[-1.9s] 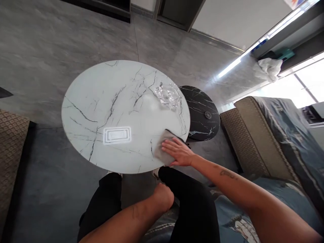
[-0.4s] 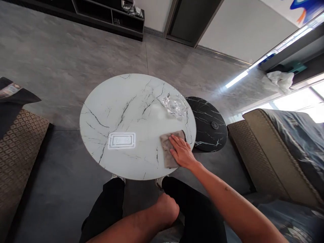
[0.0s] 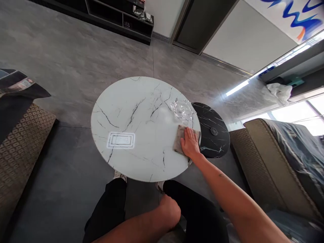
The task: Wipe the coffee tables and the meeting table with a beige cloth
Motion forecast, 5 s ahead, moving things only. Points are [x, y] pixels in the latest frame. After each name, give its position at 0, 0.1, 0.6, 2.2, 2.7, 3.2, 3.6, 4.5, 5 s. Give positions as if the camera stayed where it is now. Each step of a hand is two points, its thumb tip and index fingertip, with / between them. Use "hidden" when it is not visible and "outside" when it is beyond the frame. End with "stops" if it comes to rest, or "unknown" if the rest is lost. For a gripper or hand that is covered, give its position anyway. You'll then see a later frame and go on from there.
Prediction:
beige cloth with black trim: [185, 140] [163, 139] [142, 135] [124, 91] [112, 98] [116, 153] [180, 155] [195, 140] [196, 124]
left hand: [170, 224]/[173, 218] [171, 223]/[173, 217] [175, 218]/[177, 212] unknown
right hand: [180, 138]/[183, 129] [157, 138]/[160, 127] [131, 138]/[134, 122] [110, 85]/[114, 79] [93, 99]/[97, 98] [107, 172]/[105, 167] [172, 164]/[168, 148] [194, 135]/[197, 129] [193, 120]/[196, 114]

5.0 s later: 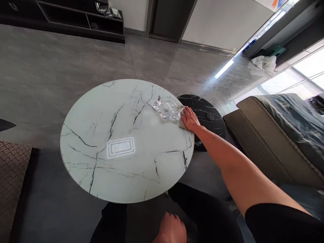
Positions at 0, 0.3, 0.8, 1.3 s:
beige cloth with black trim: [186, 119] [187, 134] [157, 136] [157, 129]
left hand: [184, 240]/[179, 225] outside/[180, 234] outside/[176, 235] outside/[176, 235]
right hand: [182, 116]/[184, 108] [179, 132]/[182, 122] [145, 136]/[148, 123] [146, 126]/[150, 115]

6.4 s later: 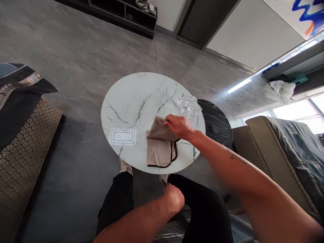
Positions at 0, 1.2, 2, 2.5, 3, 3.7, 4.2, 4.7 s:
beige cloth with black trim: [162, 142] [188, 113] [165, 137] [172, 143] [172, 142] [176, 145] [169, 142] [158, 139]
left hand: [177, 208]/[178, 202] [186, 205]/[188, 194] [173, 205]/[177, 197] [153, 138]/[151, 133] [144, 137]/[147, 130] [177, 150]/[173, 132] [178, 171]/[172, 160] unknown
right hand: [164, 125]/[166, 127] [218, 10]/[216, 51] [199, 139]/[197, 144] [201, 146]/[199, 149] [200, 145]/[198, 148] [213, 144]/[209, 146] [187, 130]/[184, 131] [153, 143]/[150, 131]

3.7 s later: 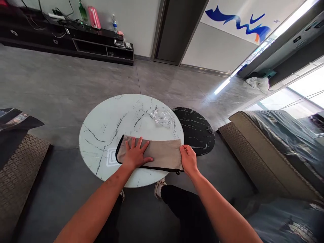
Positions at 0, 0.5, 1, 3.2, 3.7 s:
beige cloth with black trim: [151, 154] [138, 152] [132, 152] [138, 152] [176, 143]
left hand: [154, 159]/[149, 142] [151, 179]/[147, 169] unknown
right hand: [179, 146]/[179, 149] [147, 139]/[150, 140] [126, 155]/[123, 145] [129, 155]/[131, 141] [170, 140]/[173, 133]

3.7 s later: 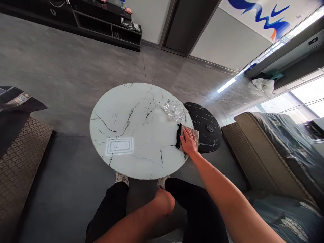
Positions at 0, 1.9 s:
beige cloth with black trim: [188, 139] [176, 166]
right hand: [182, 135]/[184, 129] [170, 162]/[177, 151]

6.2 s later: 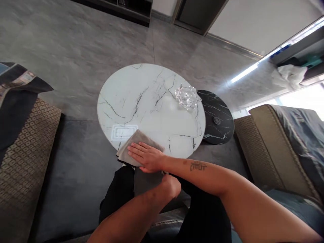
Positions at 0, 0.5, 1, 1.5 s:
beige cloth with black trim: [139, 151] [181, 148] [196, 133] [202, 121]
right hand: [141, 167]/[128, 153] [183, 164]/[173, 153] [197, 147]/[191, 132] [202, 132]/[198, 118]

